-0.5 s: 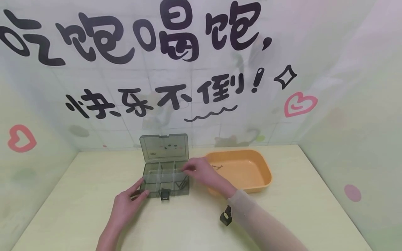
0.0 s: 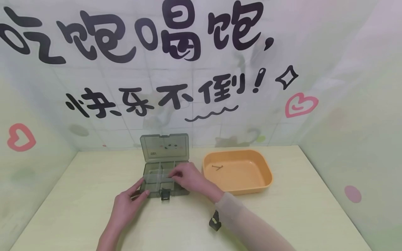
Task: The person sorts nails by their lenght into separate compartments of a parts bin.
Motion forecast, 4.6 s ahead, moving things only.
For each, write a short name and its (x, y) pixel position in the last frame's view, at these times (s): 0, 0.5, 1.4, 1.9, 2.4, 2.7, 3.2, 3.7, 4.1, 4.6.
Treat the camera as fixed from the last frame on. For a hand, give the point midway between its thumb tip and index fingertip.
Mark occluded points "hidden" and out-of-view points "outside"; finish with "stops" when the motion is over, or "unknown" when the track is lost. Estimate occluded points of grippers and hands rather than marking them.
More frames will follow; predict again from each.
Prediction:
right hand: (165, 178) (161, 179) (174, 171) (187, 165) (199, 161) (206, 160) (212, 163) (216, 163) (217, 166) (217, 168)

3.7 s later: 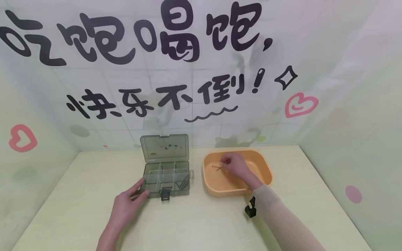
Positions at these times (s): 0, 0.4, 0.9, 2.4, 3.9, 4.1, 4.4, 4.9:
small dark nail: (219, 169) (219, 169) (220, 169) (219, 169) (203, 162) (197, 163) (183, 166) (172, 173)
right hand: (216, 164) (217, 166) (217, 168) (214, 170) (199, 163) (193, 164) (180, 167) (167, 173)

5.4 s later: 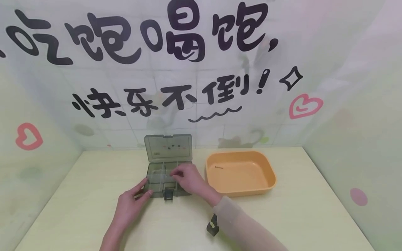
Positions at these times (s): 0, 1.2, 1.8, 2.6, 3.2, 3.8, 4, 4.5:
small dark nail: (171, 176) (170, 186) stops
right hand: (166, 176) (189, 170) (209, 164) (211, 165) (212, 164) (214, 166) stops

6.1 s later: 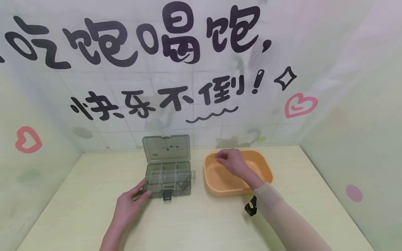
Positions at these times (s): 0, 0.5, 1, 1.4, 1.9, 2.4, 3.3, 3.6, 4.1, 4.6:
small dark nail: (215, 157) (196, 163) (183, 167) (176, 171) (168, 176) (167, 178) (168, 186) stops
left hand: (143, 184) (142, 185) (142, 184) (142, 185) (142, 184) (142, 184) (140, 180) (140, 168) (141, 150) (141, 145)
right hand: (209, 159) (192, 164) (178, 169) (172, 172) (163, 178) (162, 179) (181, 167) (186, 160) (191, 149) (185, 148)

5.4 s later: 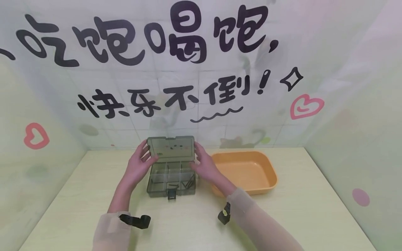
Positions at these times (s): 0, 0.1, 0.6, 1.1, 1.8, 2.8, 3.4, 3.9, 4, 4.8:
left hand: (146, 147) (146, 147) (145, 147) (145, 149) (144, 158) (148, 168) (150, 173) (151, 178) (151, 178) (151, 182)
right hand: (187, 152) (187, 153) (187, 153) (185, 154) (187, 152) (184, 168) (182, 175) (179, 180) (179, 181) (178, 184)

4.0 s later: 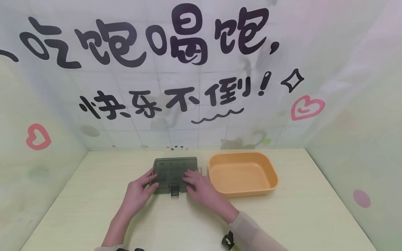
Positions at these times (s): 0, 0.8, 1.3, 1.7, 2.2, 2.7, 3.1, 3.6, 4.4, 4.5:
right hand: (180, 182) (179, 185) (174, 187) (174, 187) (174, 187) (173, 187) (173, 187) (173, 186) stops

